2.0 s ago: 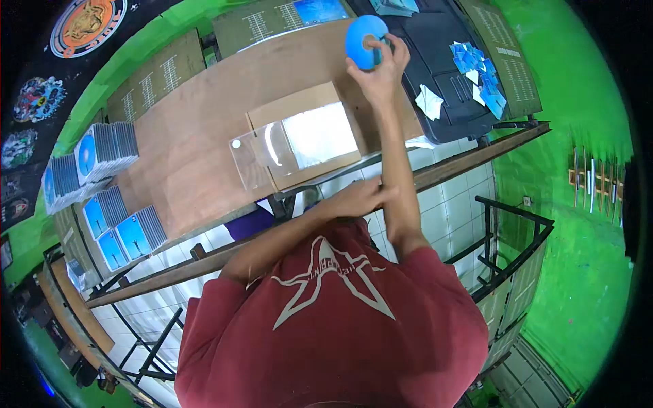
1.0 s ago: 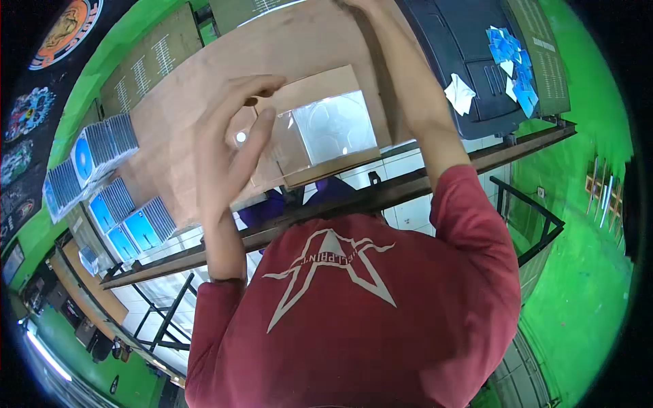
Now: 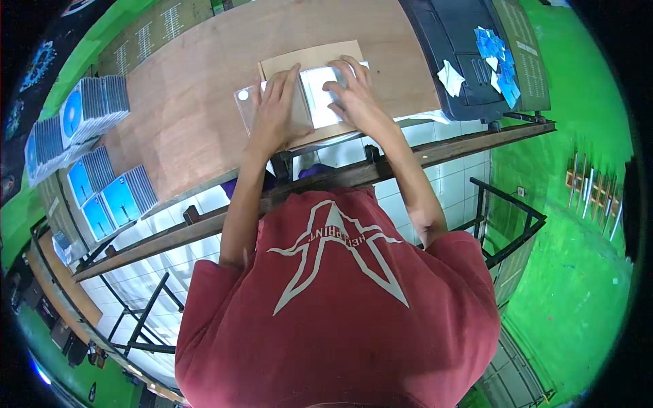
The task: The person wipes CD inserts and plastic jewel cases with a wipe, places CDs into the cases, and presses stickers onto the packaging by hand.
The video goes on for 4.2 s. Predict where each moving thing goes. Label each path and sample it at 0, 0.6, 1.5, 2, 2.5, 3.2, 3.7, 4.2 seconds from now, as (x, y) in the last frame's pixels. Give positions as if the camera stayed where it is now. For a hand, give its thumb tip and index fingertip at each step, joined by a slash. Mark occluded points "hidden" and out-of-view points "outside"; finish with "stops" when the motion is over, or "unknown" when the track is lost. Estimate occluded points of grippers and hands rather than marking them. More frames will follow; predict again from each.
clear plastic CD tray: (336, 95) (336, 91) (356, 67) (405, 57) (408, 32) (436, 31) stops
white wipe: (451, 79) (451, 79) (451, 79) (451, 79) (451, 79) (451, 79) (448, 77) (406, 85)
right hand: (333, 105)/(327, 90) (333, 99)/(323, 81) (358, 71)/(363, 49) (432, 53)/(410, 32) (419, 34)/(416, 30) (451, 40)/(455, 40) (450, 75)/(462, 80) (416, 77)/(418, 68)

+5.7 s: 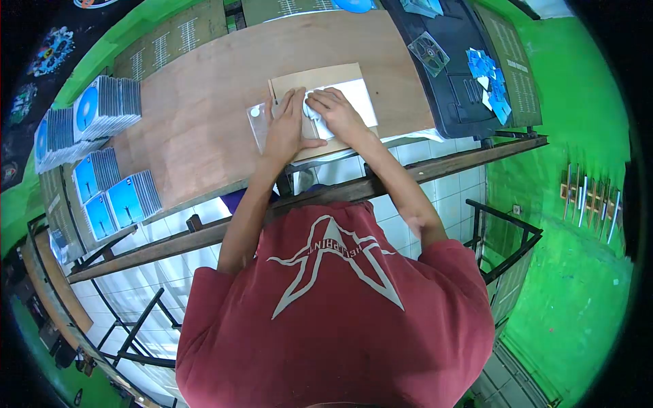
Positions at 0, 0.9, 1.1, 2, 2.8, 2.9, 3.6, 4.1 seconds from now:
white wipe: (319, 114) (335, 103) (335, 106) (328, 104) (340, 99) (343, 96) (349, 102) (349, 100)
right hand: (320, 113)/(310, 103) (341, 102)/(328, 95) (340, 107)/(330, 100) (335, 103)/(328, 94) (339, 103)/(333, 92) (343, 100)/(339, 89) (352, 101)/(350, 90) (352, 95)/(353, 86)

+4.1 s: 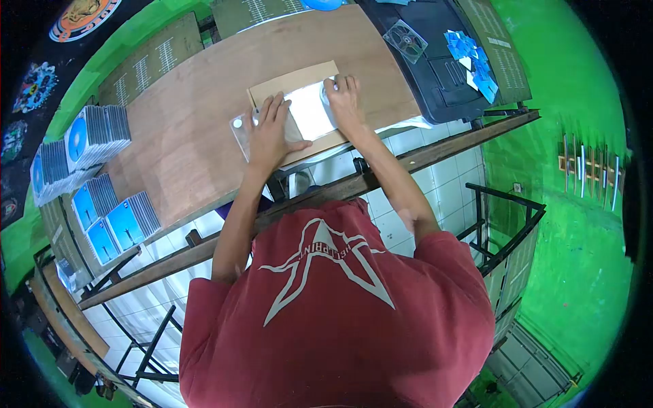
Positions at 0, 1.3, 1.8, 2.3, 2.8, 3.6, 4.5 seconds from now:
white wipe: (329, 98) (331, 109) (338, 114) (338, 120) (305, 115) (345, 107) (325, 140)
right hand: (330, 93)/(331, 84) (340, 110)/(342, 102) (347, 117)/(348, 107) (349, 125)/(343, 112) (321, 117)/(304, 101) (349, 114)/(336, 105) (338, 143)/(330, 125)

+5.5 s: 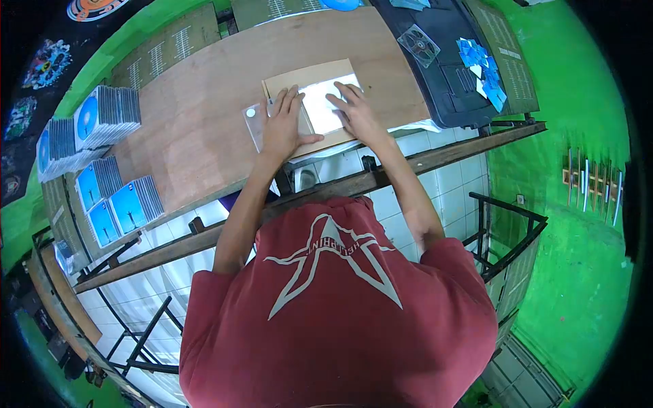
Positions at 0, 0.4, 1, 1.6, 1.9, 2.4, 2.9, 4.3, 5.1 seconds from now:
white wipe: (341, 105) (311, 94) (331, 121) (362, 104) (313, 109) (339, 93) (347, 87) (344, 87) (354, 113)
right hand: (337, 111)/(328, 96) (313, 111)/(305, 92) (342, 136)/(324, 128) (373, 121)/(354, 108) (320, 123)/(309, 111) (339, 102)/(329, 89) (338, 96)/(340, 85) (333, 93)/(334, 85) (345, 121)/(351, 106)

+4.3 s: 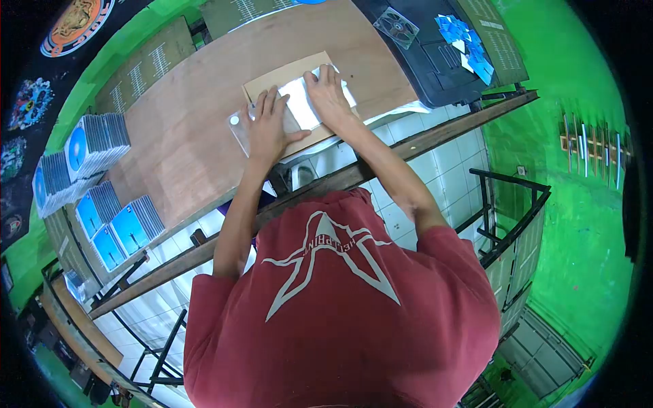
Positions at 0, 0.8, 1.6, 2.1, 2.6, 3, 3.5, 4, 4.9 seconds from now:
white wipe: (324, 81) (337, 106) (334, 121) (308, 122) (340, 118) (334, 125) (398, 86) (452, 54) (442, 58)
right hand: (314, 88)/(313, 80) (330, 115)/(333, 98) (341, 125)/(327, 116) (316, 122)/(302, 115) (349, 115)/(337, 113) (344, 133)/(328, 120) (402, 84)/(405, 77) (449, 61)/(451, 60) (385, 35)/(389, 27)

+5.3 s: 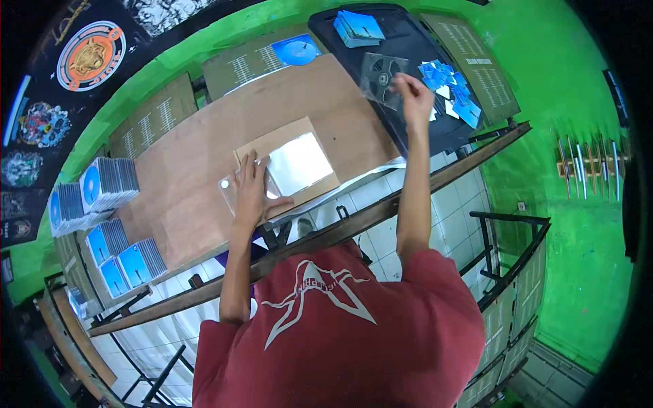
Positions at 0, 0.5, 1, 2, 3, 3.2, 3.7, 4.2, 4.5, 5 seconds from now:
clear plastic CD tray: (384, 80) (300, 154) (290, 161) (293, 165) stops
left hand: (289, 200)/(266, 158) (300, 208)/(256, 142) (279, 202)/(241, 146) (290, 198)/(260, 154) (288, 203)/(258, 155) (288, 203)/(257, 154) (288, 201)/(258, 154) (289, 201)/(261, 156) (284, 192)/(261, 156) (277, 178)/(260, 151)
right hand: (397, 79)/(395, 76) (335, 129)/(330, 132) (323, 136)/(317, 138) (296, 170)/(290, 163) stops

